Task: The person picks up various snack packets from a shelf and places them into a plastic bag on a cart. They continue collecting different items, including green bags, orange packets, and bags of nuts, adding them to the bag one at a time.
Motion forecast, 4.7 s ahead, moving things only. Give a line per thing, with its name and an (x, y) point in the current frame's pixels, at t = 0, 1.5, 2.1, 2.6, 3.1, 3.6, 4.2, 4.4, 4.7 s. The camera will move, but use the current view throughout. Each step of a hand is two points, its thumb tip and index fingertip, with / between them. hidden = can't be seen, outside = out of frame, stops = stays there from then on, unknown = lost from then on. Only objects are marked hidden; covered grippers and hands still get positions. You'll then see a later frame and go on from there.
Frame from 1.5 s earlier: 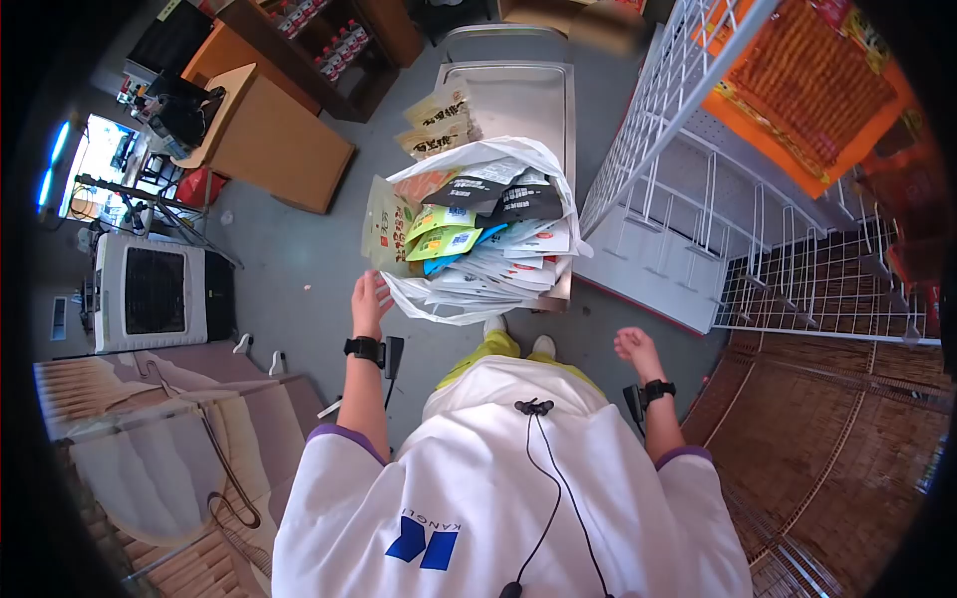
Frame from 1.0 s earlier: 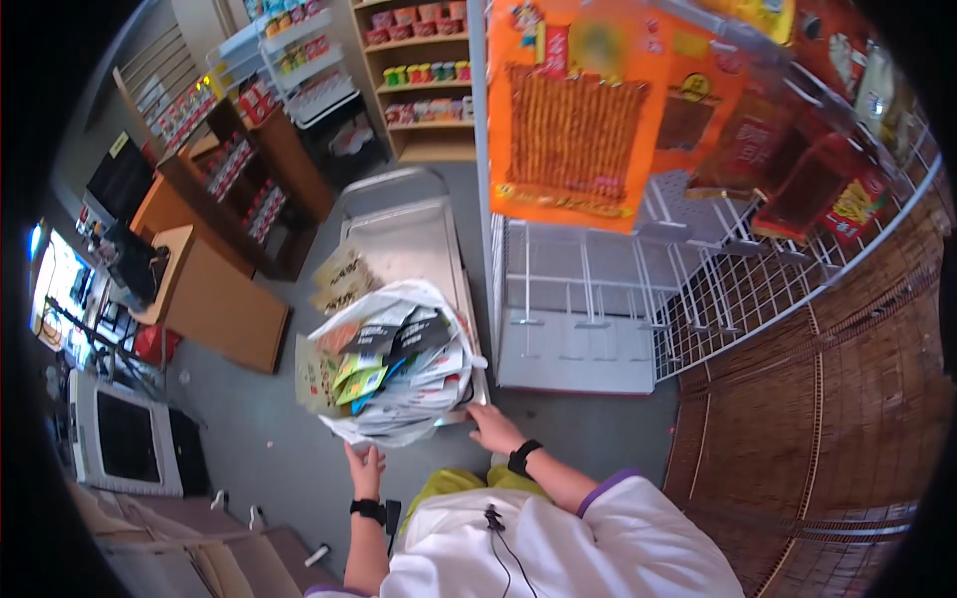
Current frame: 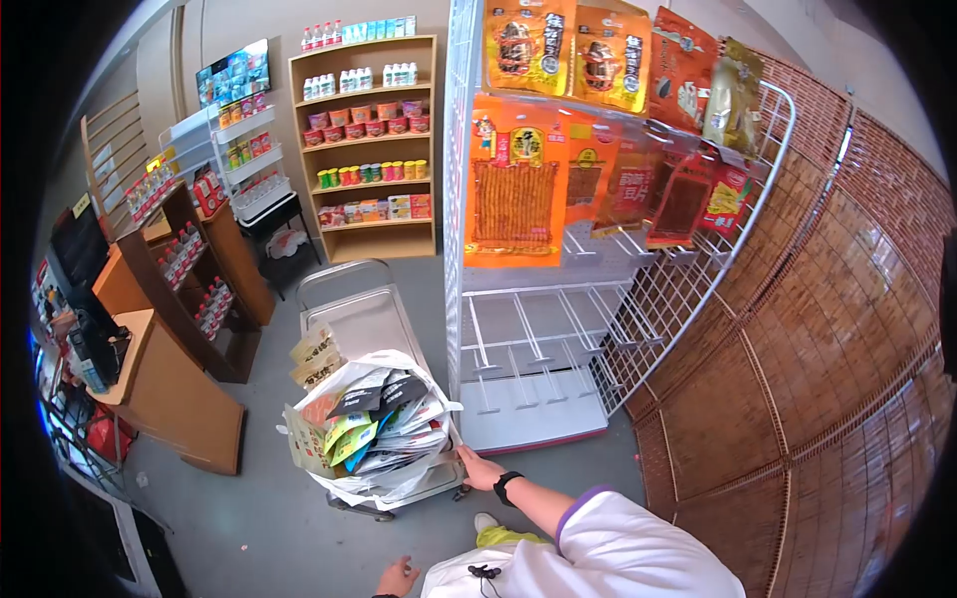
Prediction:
left hand: (416, 568)/(410, 561) (461, 527)/(447, 516) (456, 535)/(441, 525) (448, 544)/(433, 535) unknown
right hand: (467, 480)/(457, 447) (540, 188)/(549, 173) (538, 168)/(539, 152) (537, 162)/(538, 146) (542, 161)/(537, 153) (534, 155)/(530, 145) (534, 148)/(526, 137) stops

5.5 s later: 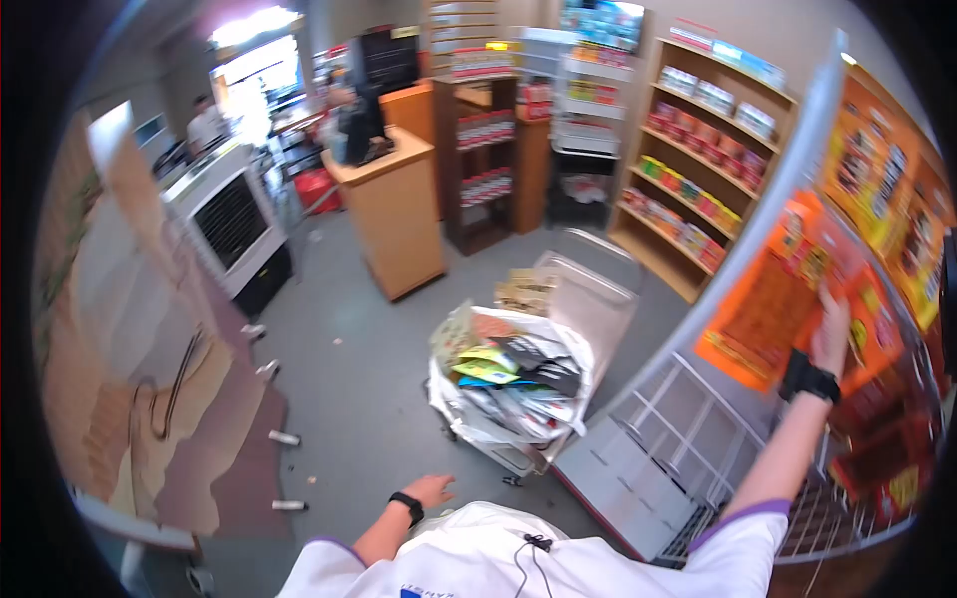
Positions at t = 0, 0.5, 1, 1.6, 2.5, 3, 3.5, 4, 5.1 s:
large orange spicy strip packets: (770, 299) (787, 299) (790, 302) (800, 309) (781, 342) (673, 454) (503, 277) (485, 329) (504, 338)
left hand: (454, 496)/(453, 480) (456, 497)/(454, 481) (450, 499)/(450, 483) (453, 498)/(454, 482) (469, 499)/(469, 484) (433, 403)/(434, 388) (453, 304)/(452, 293) (475, 298)/(482, 296) (416, 360)/(415, 363)
right hand: (824, 283)/(824, 271) (832, 279)/(825, 264) (841, 283)/(851, 268) (833, 293)/(832, 285) (845, 339)/(843, 320) (713, 444)/(722, 426) (530, 280)/(531, 273) (506, 350)/(503, 347) (775, 369)/(800, 364)

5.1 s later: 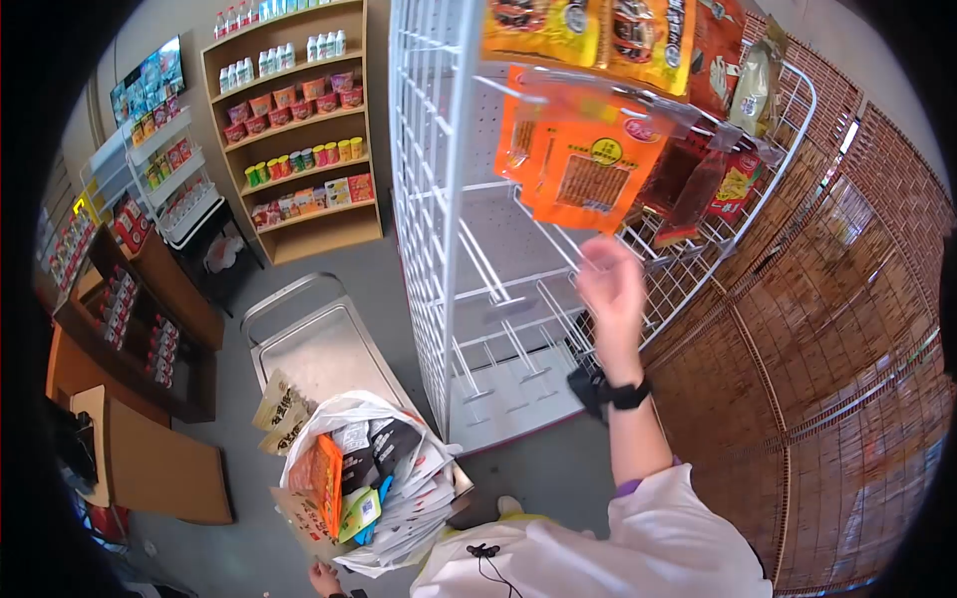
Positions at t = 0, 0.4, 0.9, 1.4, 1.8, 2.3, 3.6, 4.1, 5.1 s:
small orange spicy strip packets: (591, 164) (573, 166) (535, 138) (528, 146) (552, 158) (623, 199) (319, 484) (266, 415) (321, 475)
left hand: (315, 559)/(318, 560) (372, 578)/(370, 577) (402, 595)/(405, 593) (398, 596)/(403, 592) outside/(404, 595) (399, 583)/(402, 590) outside outside outside
right hand: (577, 276)/(593, 245) (611, 151)/(637, 127) (564, 121)/(583, 105) (562, 117)/(568, 97) (590, 125)/(584, 113) (668, 176)/(653, 166) (306, 481)/(303, 484) (246, 431)/(239, 423) (356, 458)/(340, 456)

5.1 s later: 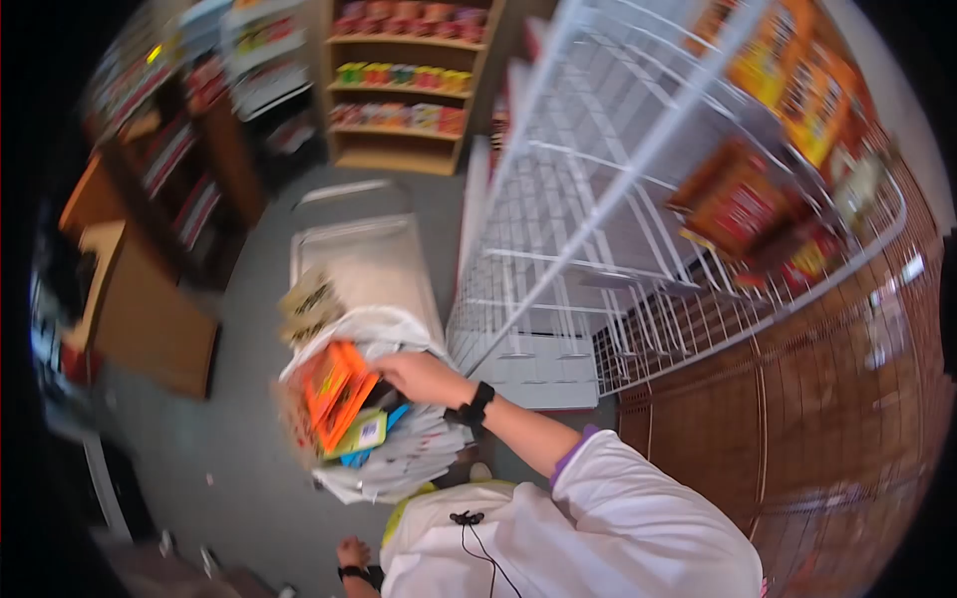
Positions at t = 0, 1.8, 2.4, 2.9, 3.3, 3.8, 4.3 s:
amber tofu slice packets with red labels: (736, 202) (720, 185) (748, 226) (765, 276) (651, 360) (353, 324) (351, 403)
left hand: (353, 535)/(354, 538) (404, 536)/(402, 530) (405, 523)/(401, 516) (402, 499)/(405, 501) (405, 514)/(403, 513) (387, 542)/(385, 541) (298, 519)/(299, 516)
right hand: (392, 376)/(373, 368) (767, 184)/(764, 176) (805, 217)/(797, 205) (820, 276)/(814, 266) (713, 344)/(704, 328) (411, 339)/(397, 327) (372, 395)/(358, 393)

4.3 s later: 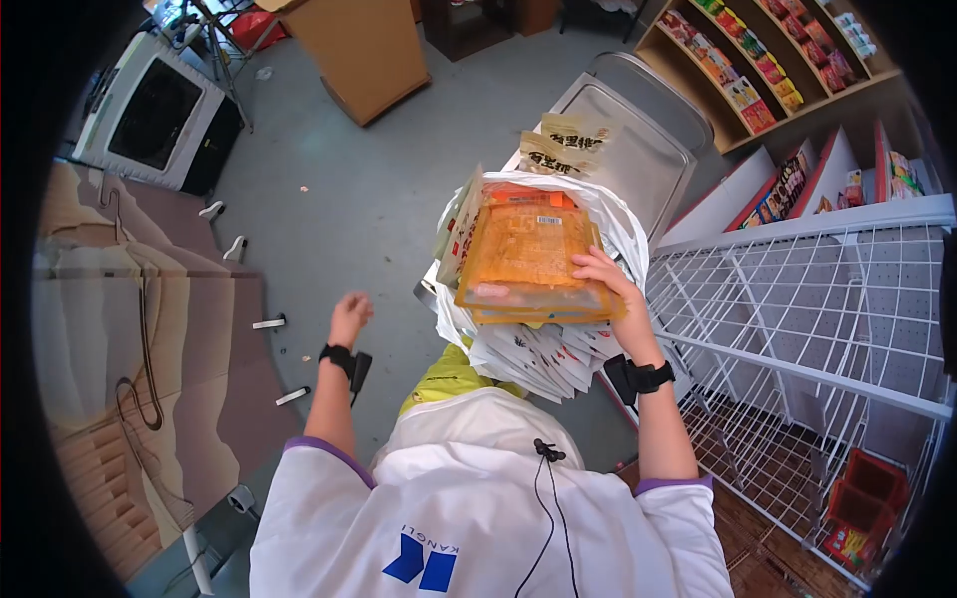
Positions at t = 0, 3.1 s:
amber tofu slice packets with red labels: (535, 262) (506, 198)
red-edged dark snack packets: (867, 496) (843, 518)
left hand: (365, 299)/(368, 296) (455, 390)/(452, 384)
right hand: (588, 290)/(578, 276) (851, 575)/(858, 566)

